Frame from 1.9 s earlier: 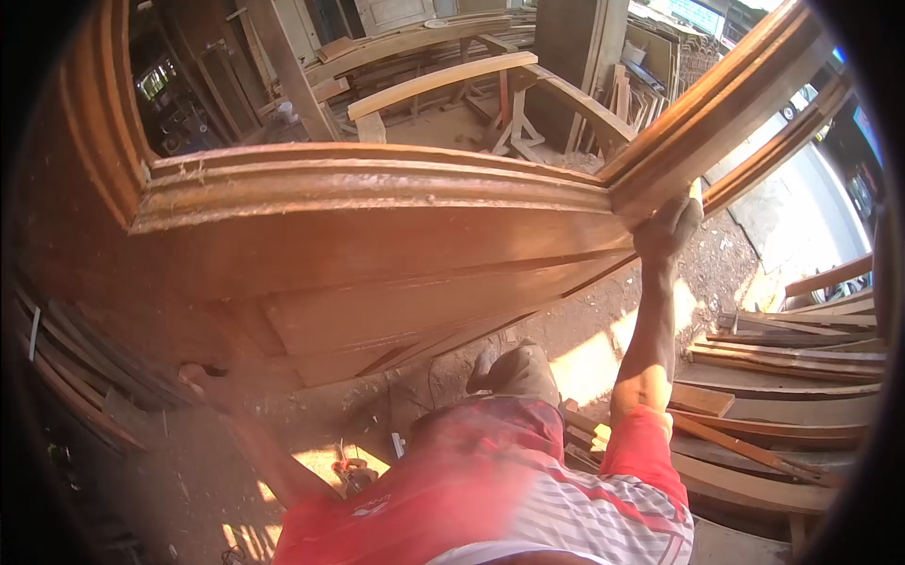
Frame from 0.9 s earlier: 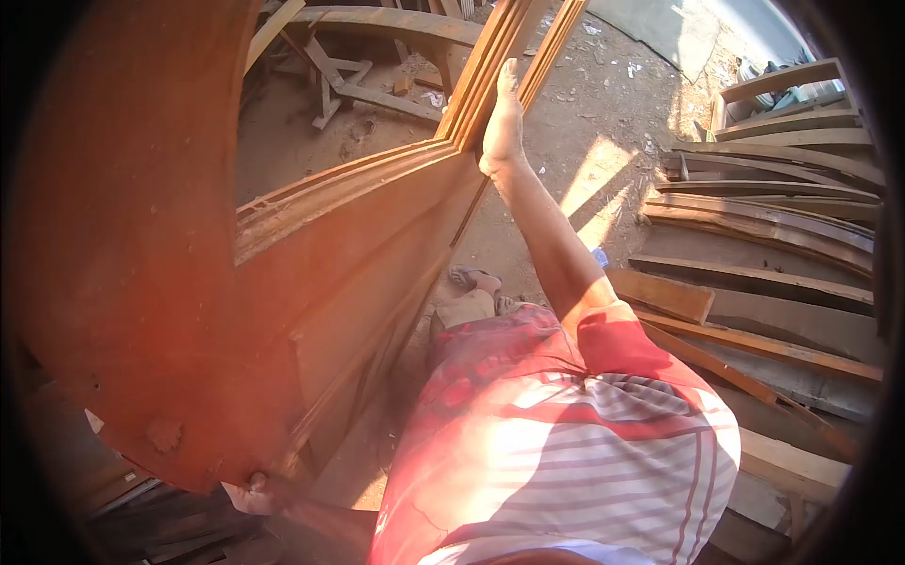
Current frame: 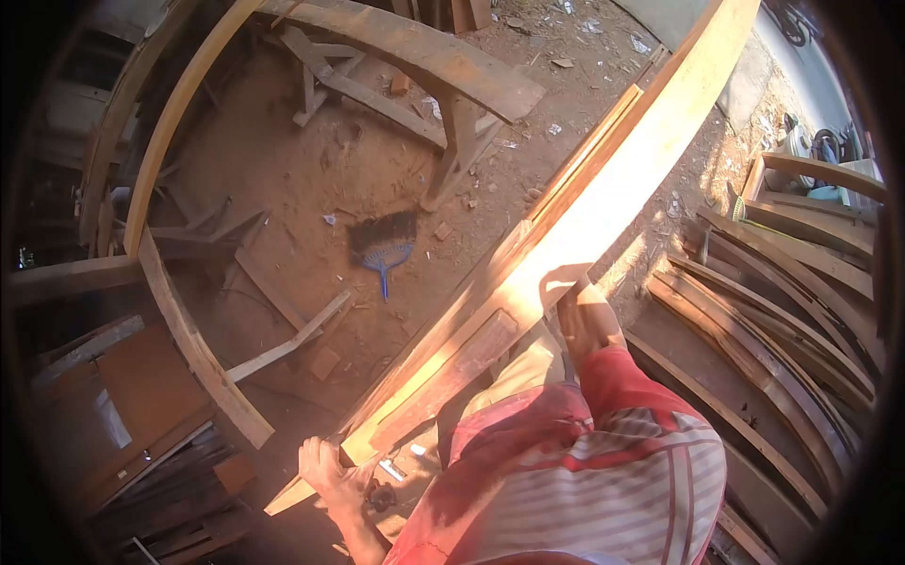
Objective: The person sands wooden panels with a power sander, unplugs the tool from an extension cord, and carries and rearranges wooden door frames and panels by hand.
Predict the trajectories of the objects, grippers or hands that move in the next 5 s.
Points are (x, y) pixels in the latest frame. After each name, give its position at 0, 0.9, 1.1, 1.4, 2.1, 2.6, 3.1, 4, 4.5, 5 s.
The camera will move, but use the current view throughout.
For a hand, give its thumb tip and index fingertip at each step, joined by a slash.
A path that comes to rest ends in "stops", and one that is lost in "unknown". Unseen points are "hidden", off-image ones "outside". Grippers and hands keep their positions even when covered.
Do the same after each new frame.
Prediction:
wooden panel door with window openings: (495, 297) (457, 268) (452, 258) (438, 258) (409, 296) (414, 284) (433, 266) (314, 420) stops
left hand: (392, 450)/(338, 448) (397, 311)/(372, 300) (407, 310)/(378, 303) (389, 329)/(354, 312) (345, 381)/(303, 366) (392, 319)/(364, 315) (391, 321)/(362, 316) (450, 447)/(449, 447) (473, 506)/(481, 504) (425, 525)/(431, 520)
right hand: (586, 218)/(555, 213) (540, 198)/(528, 209) (540, 259)/(536, 269) (557, 281)/(560, 288) (455, 243)/(451, 206) (453, 218)/(443, 200) (453, 220)/(440, 204) (494, 255)/(493, 235) (492, 349)/(495, 340) (384, 407)/(391, 397)

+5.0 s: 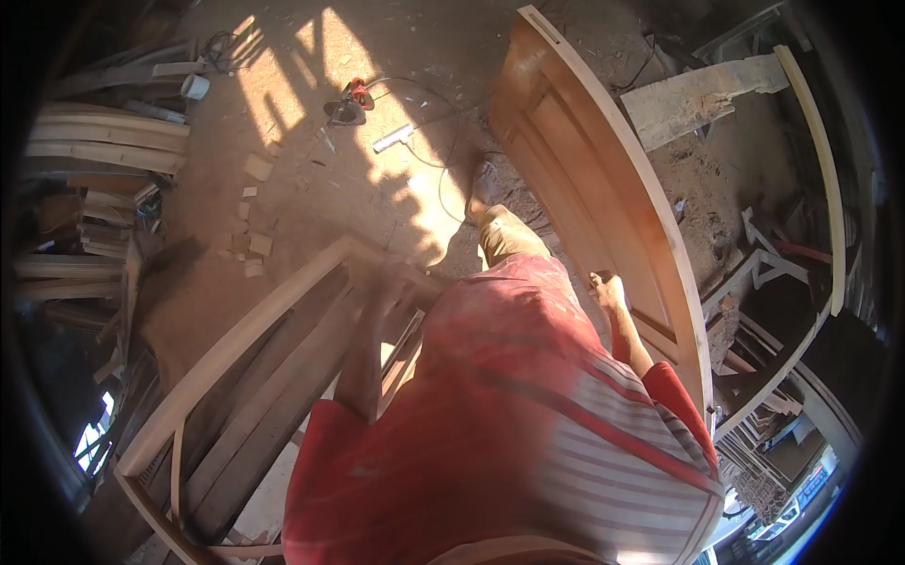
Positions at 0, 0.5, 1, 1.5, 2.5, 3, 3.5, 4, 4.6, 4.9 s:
left hand: (407, 264)/(407, 267) (365, 175)/(365, 183) (342, 6)/(341, 14) outside outside outside outside outside outside (554, 1)/(560, 13)
right hand: (591, 274)/(592, 279) (552, 195)/(558, 207) (482, 113)/(482, 126) (483, 30)/(479, 43) outside outside outside outside outside outside

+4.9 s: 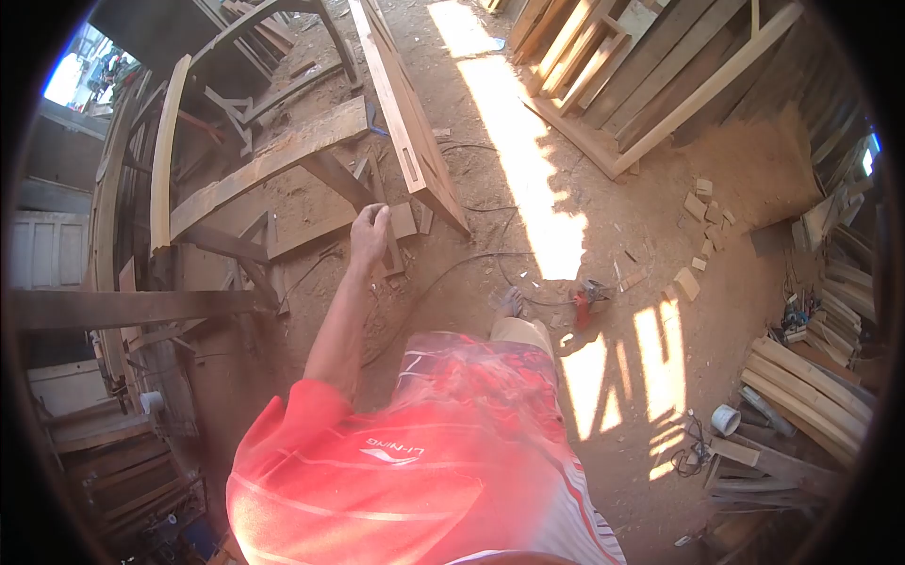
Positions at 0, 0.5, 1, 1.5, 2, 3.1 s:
left hand: (386, 209)/(384, 206) (394, 79)/(366, 87) (379, 30)/(353, 32) outside outside outside
right hand: (548, 407)/(551, 409) (612, 216)/(614, 220) (568, 91)/(570, 98) (524, 10)/(527, 14) outside outside

